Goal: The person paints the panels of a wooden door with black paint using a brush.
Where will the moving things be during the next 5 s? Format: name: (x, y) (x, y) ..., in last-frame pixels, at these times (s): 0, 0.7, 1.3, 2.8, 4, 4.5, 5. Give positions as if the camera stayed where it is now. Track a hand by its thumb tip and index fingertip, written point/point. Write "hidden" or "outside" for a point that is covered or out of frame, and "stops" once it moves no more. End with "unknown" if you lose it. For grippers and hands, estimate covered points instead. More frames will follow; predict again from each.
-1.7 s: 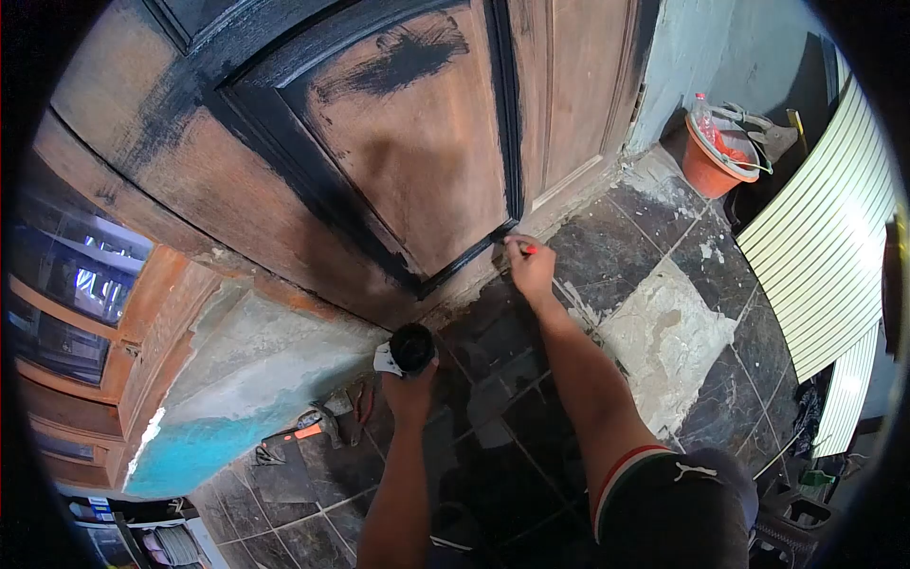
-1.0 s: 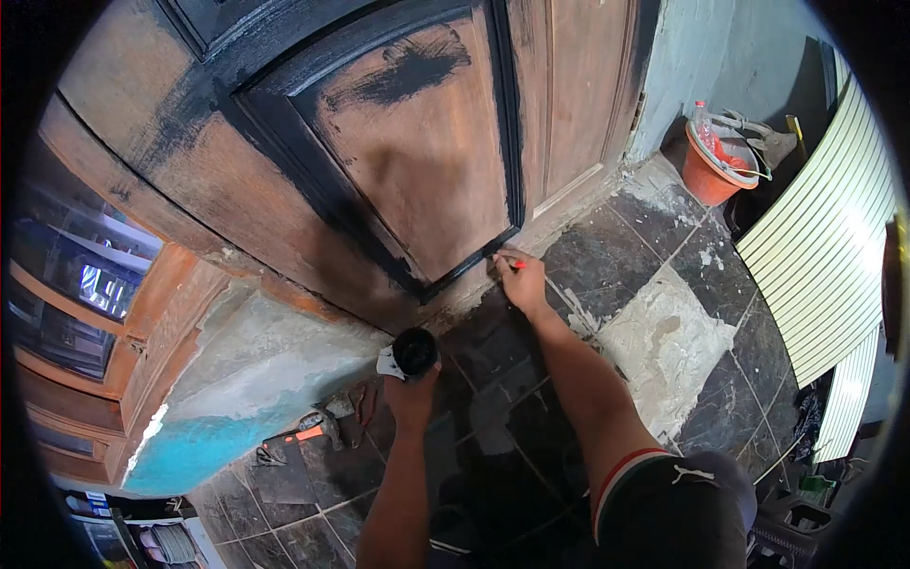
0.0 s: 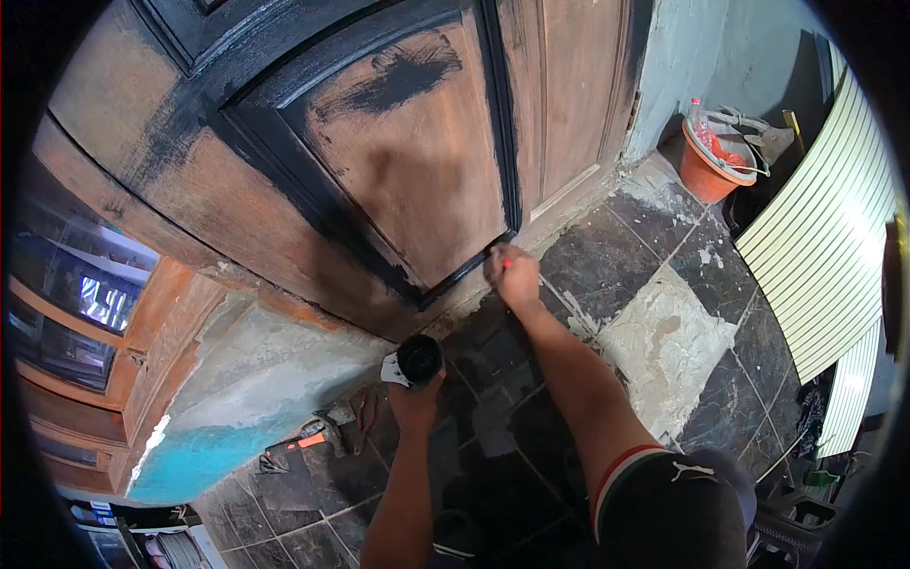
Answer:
paintbrush with red-tipped handle: (502, 257) (504, 258) (509, 254) (471, 299) (447, 323) stops
small can of black paint: (418, 360) (419, 358) (418, 357) (410, 364) (395, 370) stops
left hand: (443, 369)/(412, 353) (443, 368)/(413, 351) (442, 367)/(412, 351) (432, 373)/(405, 357) (417, 379)/(381, 364) stops
right hand: (496, 249)/(500, 243) (498, 249)/(502, 248) (504, 247)/(508, 242) (456, 295)/(458, 289) (445, 326)/(446, 317) stops

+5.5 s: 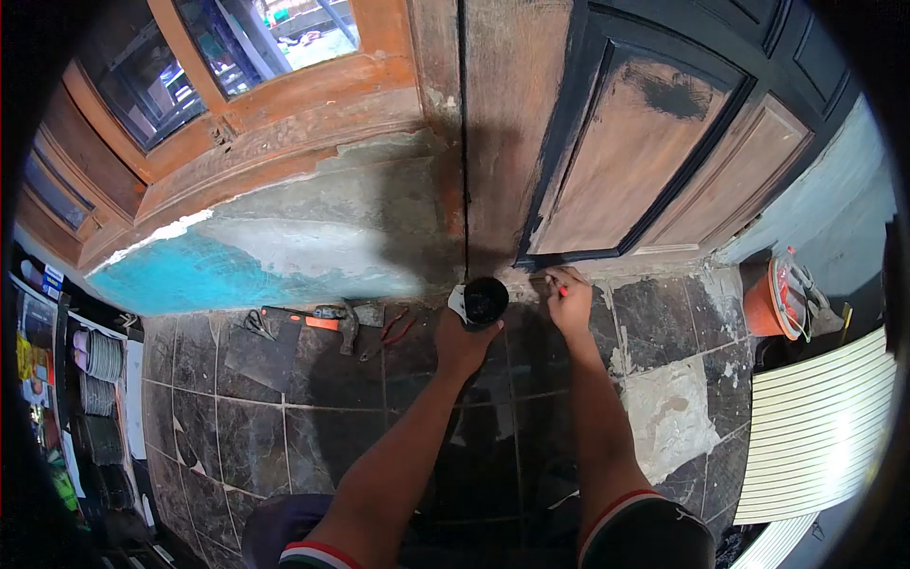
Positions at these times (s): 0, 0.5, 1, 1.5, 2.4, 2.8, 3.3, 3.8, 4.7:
paintbrush with red-tipped handle: (555, 282) (542, 284) (593, 277) (554, 281) (547, 284) (620, 283) (635, 273) (743, 167) (693, 203)
small can of black paint: (483, 302) (484, 301) (483, 302) (481, 303) (493, 306) (485, 307) (488, 307) (510, 300) (503, 309)
left hand: (499, 322)/(471, 291) (500, 322)/(471, 290) (500, 321)/(471, 291) (499, 324)/(475, 296) (511, 328)/(491, 295) (504, 328)/(484, 295) (505, 328)/(481, 297) (526, 324)/(500, 291) (518, 334)/(495, 298)
right hand: (552, 280)/(548, 271) (543, 288)/(537, 280) (583, 275)/(584, 266) (552, 272)/(551, 279) (537, 279)/(540, 275) (618, 272)/(619, 269) (632, 268)/(633, 260) (742, 168)/(747, 136) (697, 212)/(691, 192)

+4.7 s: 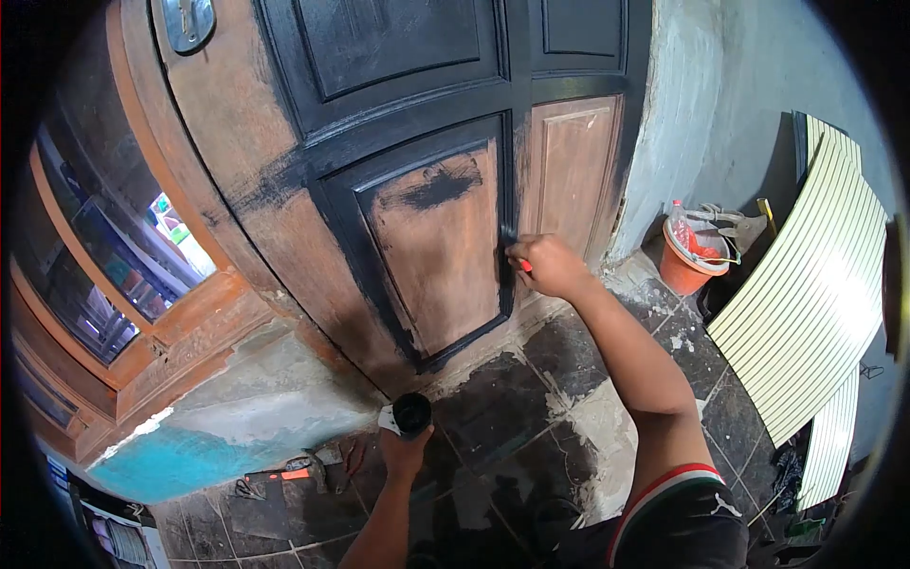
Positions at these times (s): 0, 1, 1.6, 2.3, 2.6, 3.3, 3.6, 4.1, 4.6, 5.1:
paintbrush with red-tipped handle: (516, 252) (537, 176) (533, 200) (407, 330) (404, 255) (436, 351) (446, 377) (427, 391) (362, 300) (336, 251)
small can of black paint: (411, 414) (415, 413) (412, 413) (410, 412) (409, 417) (378, 414) (381, 414) (381, 413) (383, 404) (392, 393)
left hand: (432, 428)/(402, 408) (434, 425)/(404, 407) (431, 426)/(404, 408) (430, 423)/(401, 409) (428, 428)/(398, 412) (399, 420)/(370, 413) (401, 422)/(371, 415) (403, 420)/(373, 410) (405, 411)/(379, 399) (413, 399)/(385, 388)
right hand: (523, 257)/(510, 244) (533, 175)/(522, 147) (527, 200)/(523, 197) (406, 330)/(391, 318) (380, 259)/(378, 245) (419, 350)/(419, 343) (434, 381)/(436, 373) (424, 390)/(419, 378) (368, 296)/(346, 279) (348, 256)/(320, 234)

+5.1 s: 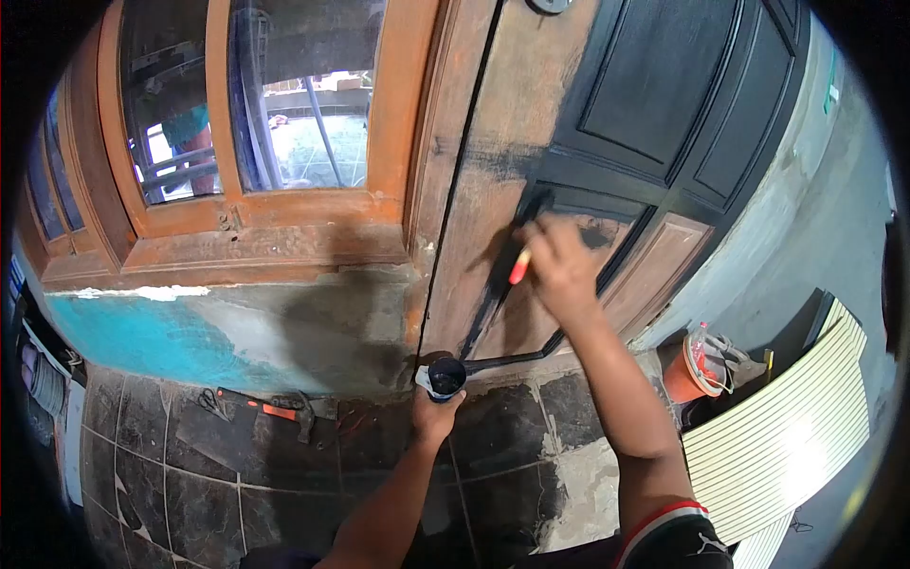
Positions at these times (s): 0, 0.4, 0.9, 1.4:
paintbrush with red-tipped handle: (528, 245) (521, 236) (590, 193) (529, 251)
right hand: (532, 254)/(526, 224) (522, 253)/(514, 228) (564, 187)/(571, 191) (522, 260)/(524, 256)

